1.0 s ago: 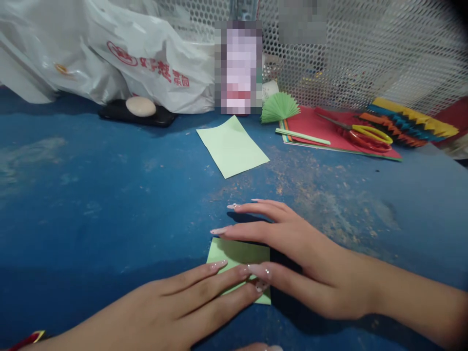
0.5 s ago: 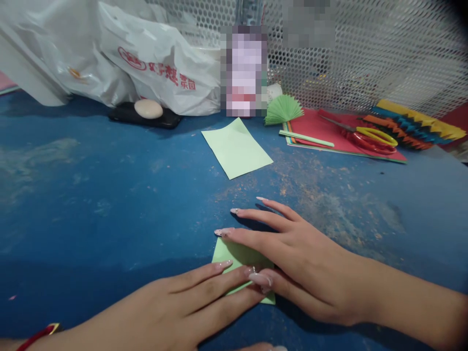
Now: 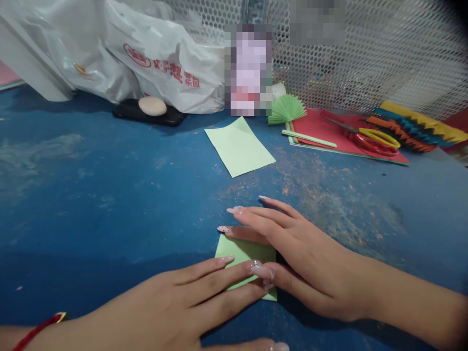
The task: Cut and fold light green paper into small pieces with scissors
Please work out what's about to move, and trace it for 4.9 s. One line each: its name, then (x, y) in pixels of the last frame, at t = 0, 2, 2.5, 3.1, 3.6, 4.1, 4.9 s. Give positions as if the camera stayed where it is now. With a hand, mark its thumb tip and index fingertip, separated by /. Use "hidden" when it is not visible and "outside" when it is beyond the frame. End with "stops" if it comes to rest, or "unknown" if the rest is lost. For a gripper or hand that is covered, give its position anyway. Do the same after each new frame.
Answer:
small light green paper: (246, 261) (234, 277) (231, 286) (245, 263) (248, 241) (206, 245) (182, 233)
right hand: (260, 275)/(234, 220) (255, 274)/(227, 221) (251, 276)/(218, 227) (268, 259)/(250, 201) (278, 239)/(259, 201) (207, 206)/(235, 230) (185, 218)/(211, 220)

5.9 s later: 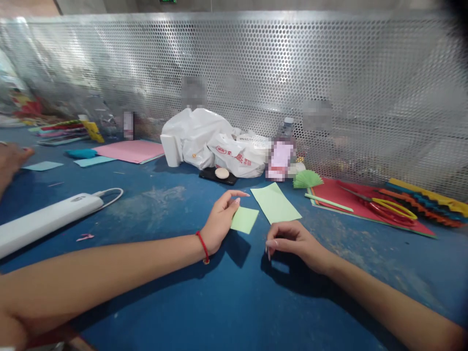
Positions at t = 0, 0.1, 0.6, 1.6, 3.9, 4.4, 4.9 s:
small light green paper: (244, 219) (250, 233) (269, 248) (268, 269) (266, 244) (273, 217) (270, 220)
left hand: (243, 200)/(248, 198) (252, 206)/(256, 205) (263, 207)/(267, 220) (275, 241)/(260, 252) (269, 216)/(255, 229) (268, 213)/(261, 225) (269, 221)/(264, 233)
right hand: (266, 246)/(267, 246) (267, 243)/(261, 225) (270, 228)/(277, 241) (271, 251)/(276, 255) (287, 201)/(278, 212) (273, 213)/(274, 226) (270, 218)/(268, 225)

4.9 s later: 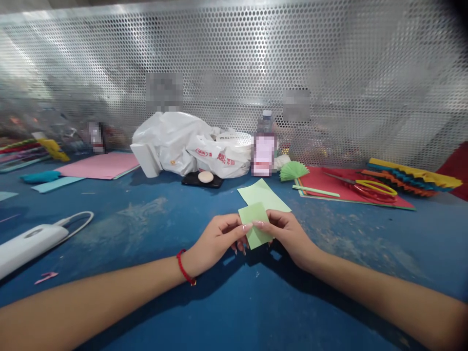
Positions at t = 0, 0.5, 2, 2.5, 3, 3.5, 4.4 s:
small light green paper: (255, 224) (257, 232) (255, 237) (255, 238) (260, 248) (261, 248) (253, 260)
left hand: (254, 226)/(251, 240) (255, 234)/(253, 243) (258, 230)/(247, 241) (256, 229)/(247, 241) (258, 236)/(247, 247) stops
right hand: (255, 222)/(254, 229) (257, 219)/(262, 231) (253, 223)/(259, 234) (254, 222)/(260, 234) (255, 226)/(262, 232) (257, 226)/(272, 231) (249, 250)/(259, 253)

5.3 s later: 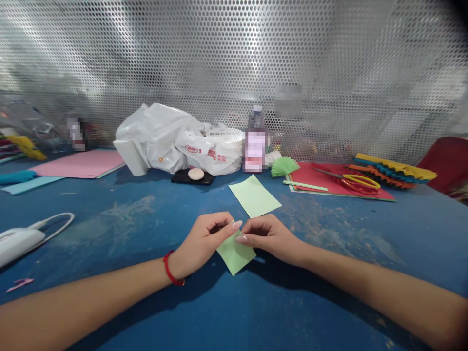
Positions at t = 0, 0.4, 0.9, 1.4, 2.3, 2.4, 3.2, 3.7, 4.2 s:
small light green paper: (235, 253) (237, 268) (228, 242) (229, 257) (231, 254) (229, 254) (214, 223) (232, 223) (235, 221)
left hand: (243, 222)/(229, 240) (249, 236)/(239, 253) (225, 211)/(219, 229) (246, 230)/(245, 231) (239, 229)/(225, 250) (238, 225)/(224, 246) (213, 195)/(209, 215) (231, 209)/(224, 212) (239, 220)/(231, 213)
right hand: (237, 241)/(244, 246) (243, 247)/(248, 247) (251, 278)/(261, 278) (244, 258)/(235, 254) (242, 241)/(245, 250) (242, 242)/(247, 250) (242, 276)/(246, 281) (240, 225)/(254, 231) (243, 221)/(243, 210)

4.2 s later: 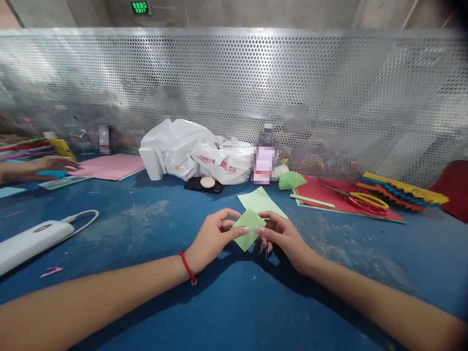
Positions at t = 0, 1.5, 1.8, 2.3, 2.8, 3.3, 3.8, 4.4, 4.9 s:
small light green paper: (248, 229) (257, 246) (256, 243) (255, 245) (254, 247) (255, 245) (254, 241) (245, 245) (239, 243)
light green paper strip: hidden hidden hidden hidden hidden hidden hidden (267, 241) (266, 229)
left hand: (251, 228)/(243, 221) (245, 246)/(259, 226) (250, 247)/(253, 226) (249, 247)/(254, 226) (250, 248)/(255, 226) (250, 249)/(256, 229) (250, 245)/(254, 225) (249, 246)/(253, 224) (239, 258)/(253, 224)
right hand: (256, 229)/(254, 219) (259, 233)/(274, 237) (258, 227)/(269, 237) (260, 229)/(268, 240) (263, 231)/(273, 245) (267, 240)/(275, 252) (262, 233)/(280, 250) (271, 232)/(280, 245) (269, 217)/(272, 204)

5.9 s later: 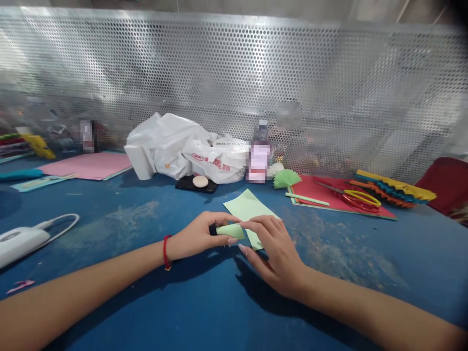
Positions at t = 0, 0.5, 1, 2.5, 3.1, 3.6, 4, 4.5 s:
small light green paper: (231, 231) (236, 247) (237, 233) (242, 237) (241, 239) (241, 234) stops
left hand: (237, 241)/(240, 233) (245, 256)/(244, 247) (242, 240)/(238, 226) (243, 245)/(239, 241) (242, 240)/(237, 247) (243, 237)/(237, 243) (241, 233)/(234, 242) (239, 232)/(233, 241)
right hand: (244, 247)/(238, 228) (244, 241)/(248, 240) (241, 238)/(246, 233) (247, 233)/(251, 243) (244, 240)/(242, 238) (244, 240)/(246, 239) (259, 218)/(251, 209) (291, 190)/(285, 210)

